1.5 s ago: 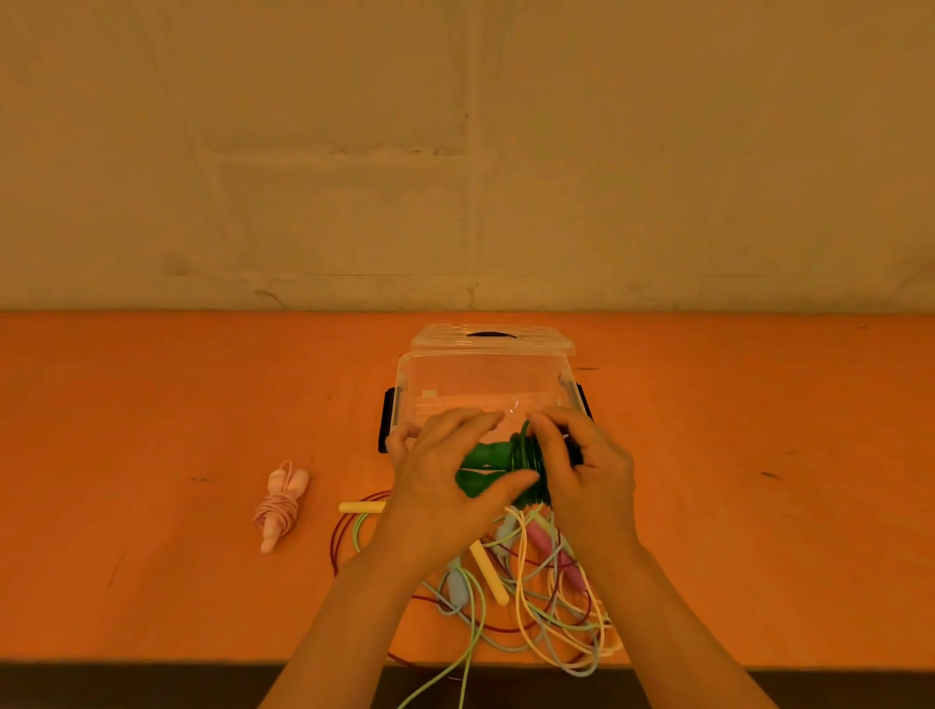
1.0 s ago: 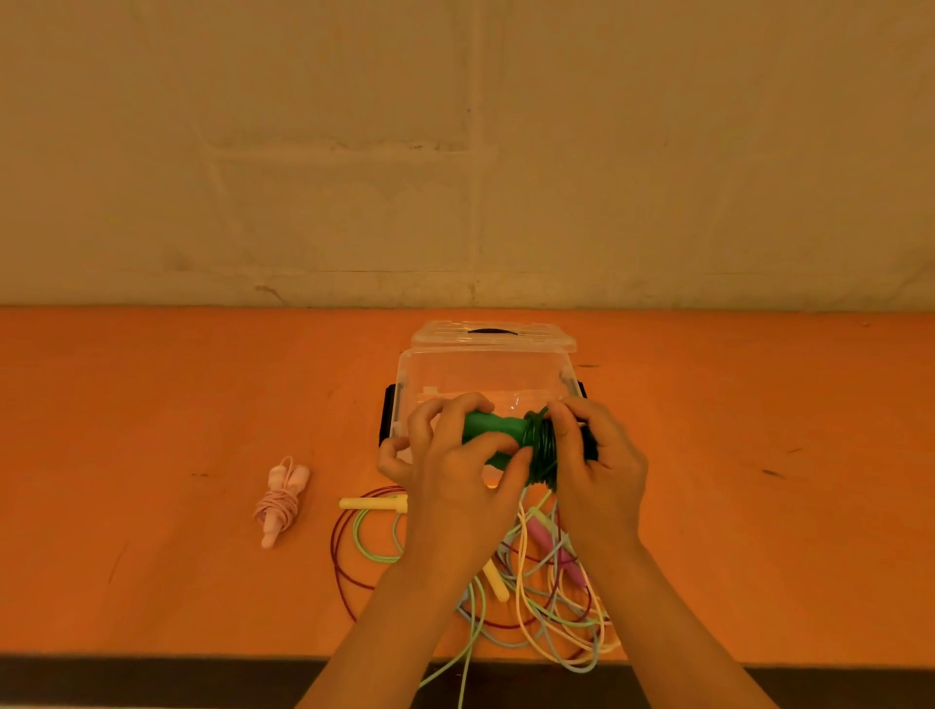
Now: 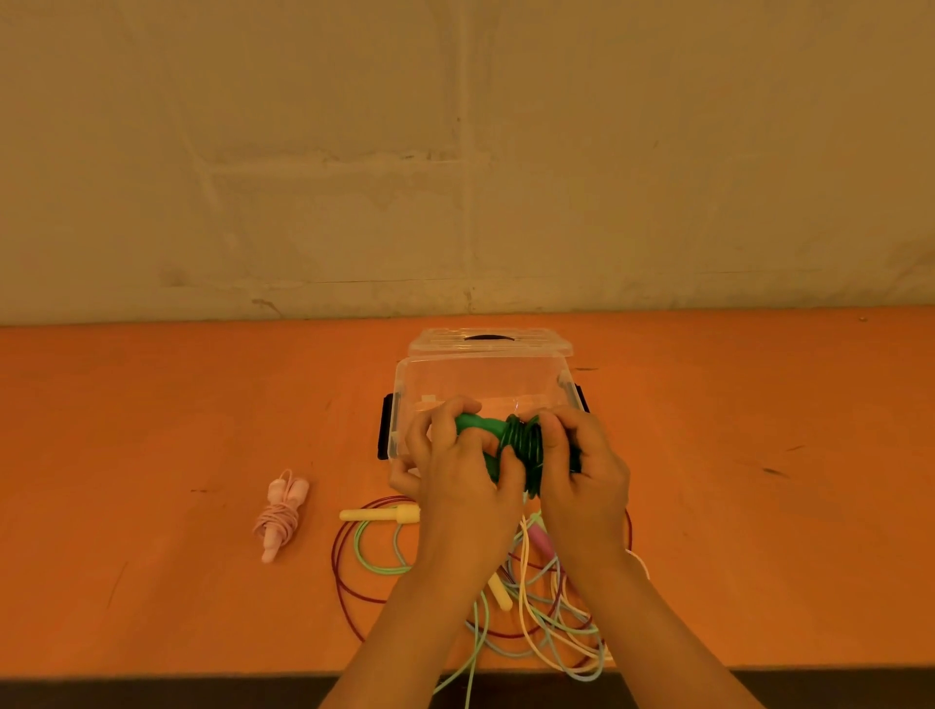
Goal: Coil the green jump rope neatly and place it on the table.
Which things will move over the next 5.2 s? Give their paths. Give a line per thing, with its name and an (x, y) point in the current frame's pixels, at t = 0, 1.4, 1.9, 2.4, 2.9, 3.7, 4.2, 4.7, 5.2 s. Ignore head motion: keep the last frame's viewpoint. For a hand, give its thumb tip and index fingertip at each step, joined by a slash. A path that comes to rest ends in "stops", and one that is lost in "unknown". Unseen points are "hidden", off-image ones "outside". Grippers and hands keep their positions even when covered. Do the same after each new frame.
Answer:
dark green jump rope: (520, 452) (506, 454) (514, 455) (507, 454) (510, 457) (504, 462) (506, 468) stops
left hand: (511, 450)/(506, 463) (491, 447)/(494, 455) (506, 441)/(506, 451) (497, 446)/(500, 450) (494, 447)/(491, 449) (491, 459)/(486, 453) (486, 463)/(473, 457) stops
right hand: (550, 417)/(533, 411) (507, 426)/(494, 406) (515, 431)/(506, 407) (506, 433)/(504, 400) (491, 444)/(496, 405) (503, 437)/(500, 407) (492, 450)/(492, 418) (505, 461)/(494, 428) (501, 457)/(497, 425)

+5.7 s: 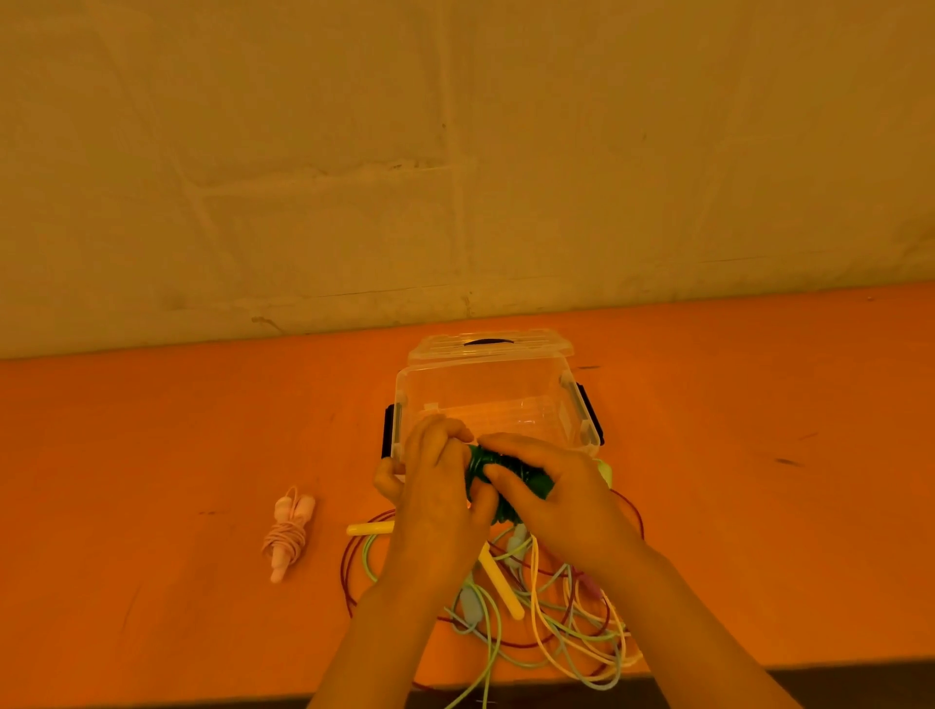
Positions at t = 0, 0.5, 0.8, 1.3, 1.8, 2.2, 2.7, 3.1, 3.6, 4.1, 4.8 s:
dark green jump rope: (501, 481) (487, 478) (485, 481) (486, 481) (487, 484) (496, 476) (515, 476) (513, 483) (497, 509) (497, 515) (500, 517)
left hand: (481, 479)/(478, 472) (471, 469)/(471, 468) (470, 467)/(467, 464) (472, 476)/(470, 476) (480, 463)/(473, 466) (482, 469)/(487, 464) (478, 487)/(522, 458) (456, 518)/(487, 463) (459, 538)/(482, 493) (453, 539)/(467, 513) (470, 535)/(482, 506)
right hand: (490, 465)/(476, 434) (492, 496)/(480, 451) (476, 516)/(478, 450) (481, 507)/(482, 452) (483, 508)/(482, 455) (488, 495)/(494, 444) (497, 505)/(507, 435) (497, 518)/(500, 447) (482, 542)/(483, 467) (470, 554)/(467, 472) (466, 553)/(470, 485)

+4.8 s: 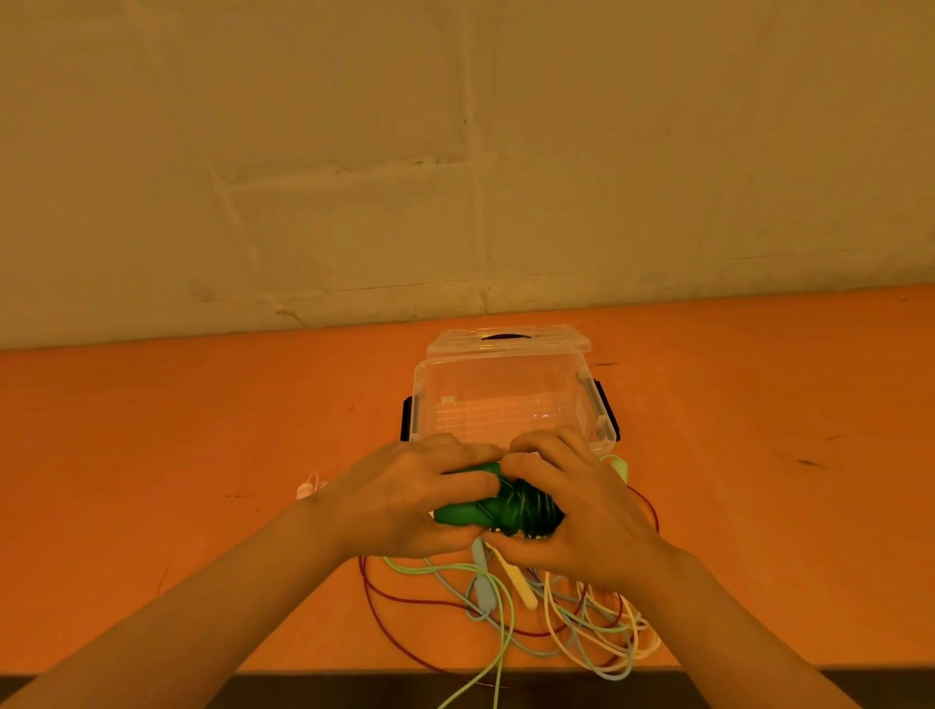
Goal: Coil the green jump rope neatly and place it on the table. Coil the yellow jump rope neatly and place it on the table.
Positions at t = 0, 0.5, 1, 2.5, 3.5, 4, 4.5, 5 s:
dark green jump rope: (517, 503) (520, 499) (520, 498) (515, 502) (368, 555) (320, 582) (284, 607) (279, 613)
left hand: (488, 519)/(499, 492) (491, 498)/(484, 488) (497, 467)/(475, 439) (480, 457)/(490, 462) (329, 583)/(350, 515) (329, 631)/(292, 553) (295, 649)/(277, 565) (292, 647)/(276, 573)
right hand: (483, 535)/(488, 471) (500, 533)/(494, 463) (500, 539)/(499, 470) (498, 526)/(500, 465) (352, 575)/(357, 526) (308, 598)/(325, 555) (283, 629)/(291, 578) (296, 630)/(289, 582)

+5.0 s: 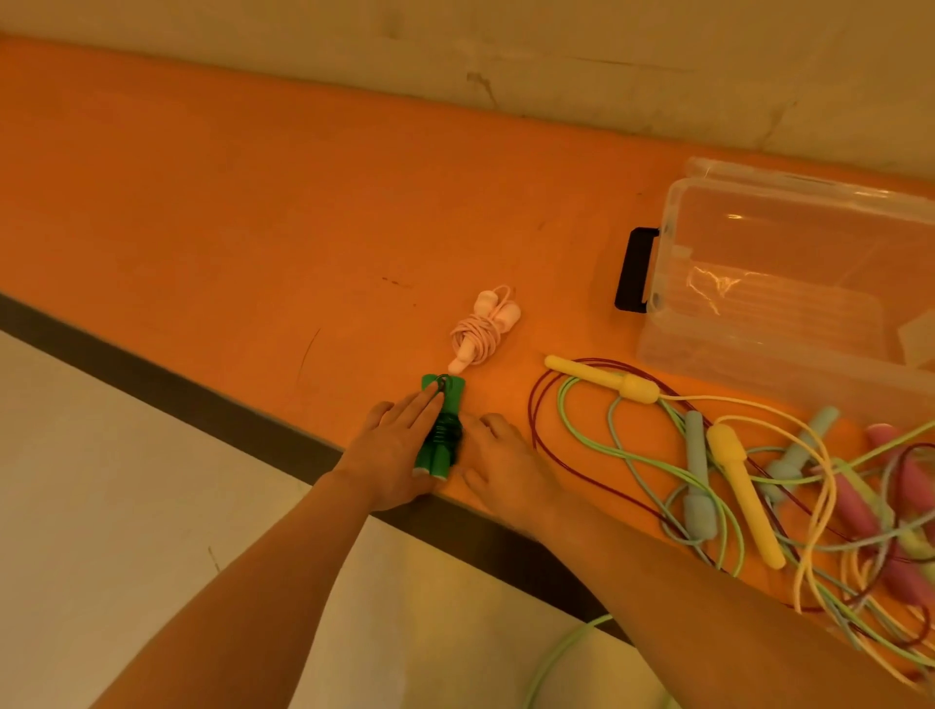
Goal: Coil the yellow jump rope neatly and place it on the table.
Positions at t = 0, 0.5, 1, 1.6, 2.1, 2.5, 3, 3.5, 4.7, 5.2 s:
yellow jump rope: (736, 477) (736, 477) (736, 477) (750, 481) (686, 417) (628, 392) (597, 404) (671, 423) (880, 400) (844, 416)
left hand: (446, 471)/(443, 384) (469, 482)/(478, 398) (660, 448)/(659, 374) (794, 487)/(720, 460) (727, 438)/(705, 420) (614, 410)/(645, 377) (604, 415)/(613, 387) (648, 420)/(681, 388) outside (912, 462)/(824, 358)
right hand: (458, 457)/(458, 400) (513, 464)/(491, 417) (751, 470)/(739, 423) (865, 538)/(863, 482) (838, 567)/(839, 522) (826, 537)/(830, 503) (811, 527)/(816, 501) (787, 509)/(803, 437) (910, 442)/(832, 432) (864, 506)/(864, 480)

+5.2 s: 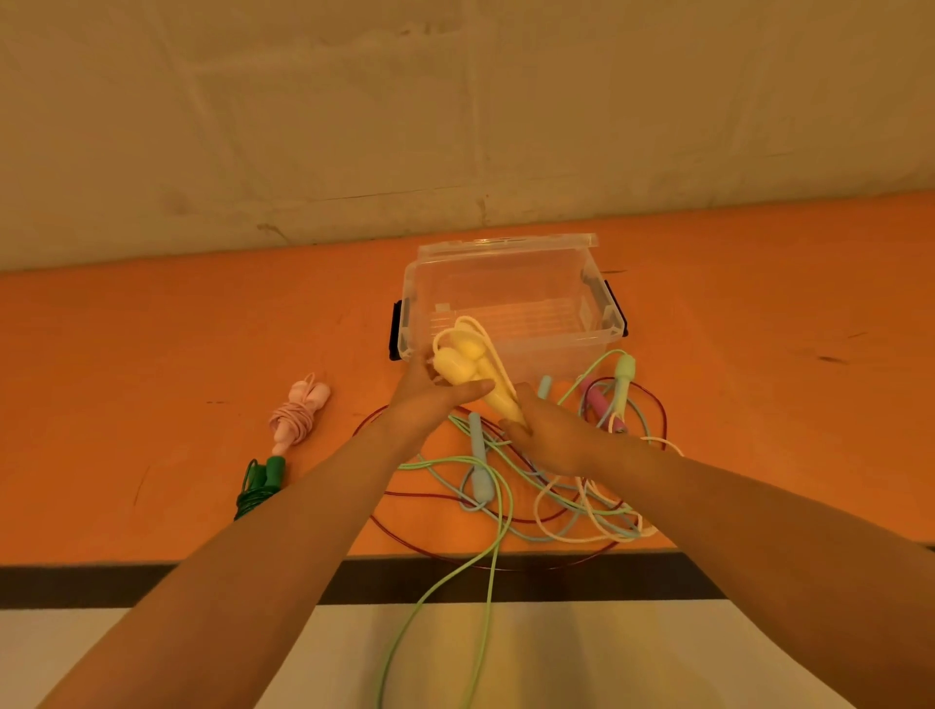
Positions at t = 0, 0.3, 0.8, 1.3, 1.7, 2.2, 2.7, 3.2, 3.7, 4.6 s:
yellow jump rope: (476, 374) (475, 406) (490, 413) (491, 399) (473, 399) (445, 365) (463, 383) (435, 320) (404, 214) outside
left hand: (492, 384)/(456, 346) (482, 441)/(478, 338) (454, 446)/(464, 402) (445, 439)/(461, 391) (434, 435)/(449, 389) (419, 389)/(417, 351) (425, 408)/(436, 375) (379, 359)/(388, 316) (343, 257)/(354, 225) outside
right hand: (503, 421)/(510, 407) (522, 438)/(521, 416) (517, 426)/(506, 385) (523, 420)/(527, 362) (548, 393)/(548, 405) (544, 417)/(532, 397) (539, 385)/(517, 370) (542, 317)/(541, 313) (541, 189)/(536, 186) outside

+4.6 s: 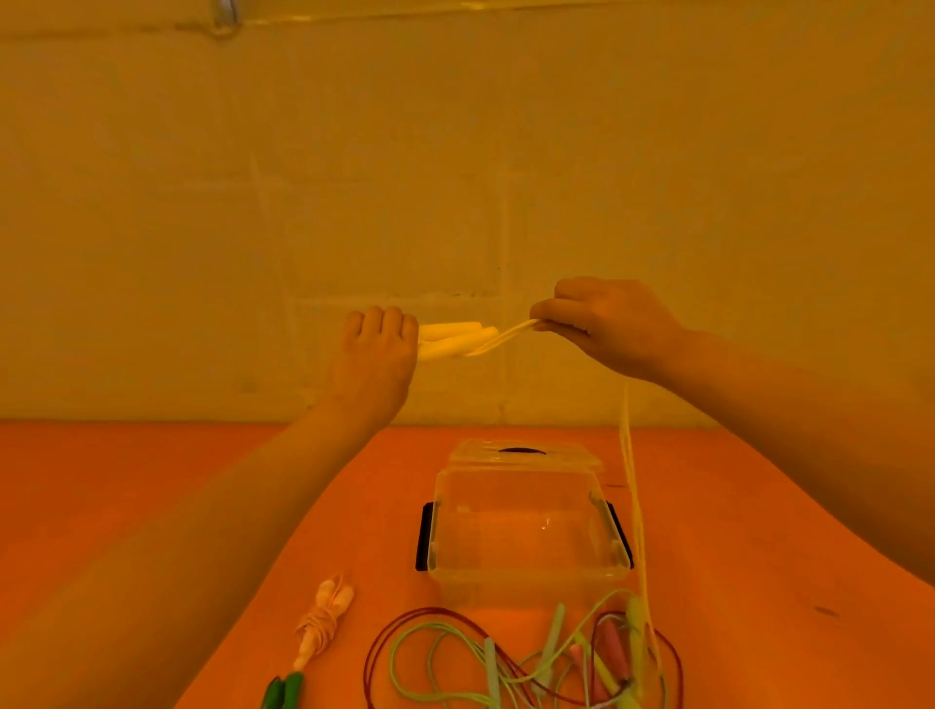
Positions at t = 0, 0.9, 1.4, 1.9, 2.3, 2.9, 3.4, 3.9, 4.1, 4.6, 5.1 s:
yellow jump rope: (435, 341) (426, 233) (429, 328) (457, 356) (506, 414) (488, 404) (457, 389) (492, 435) (507, 453) (512, 470) (503, 452)
left hand: (386, 356)/(395, 342) (376, 251)/(377, 228) (376, 352)/(383, 332) (410, 379)/(417, 366) (456, 418)/(475, 377) (454, 400)/(460, 370) (400, 424)/(410, 393) (448, 439)/(454, 416) (457, 456)/(470, 434) (466, 455)/(493, 427) (472, 443)/(484, 409)
right hand: (541, 322)/(540, 317) (531, 173)/(539, 164) (535, 317)/(535, 309) (520, 360)/(508, 357) (535, 337)/(525, 335) (517, 404)/(503, 401) (504, 449)/(485, 403) (538, 450)/(525, 442) (526, 443)/(537, 426) (524, 441)/(504, 430) (528, 422)/(537, 432)

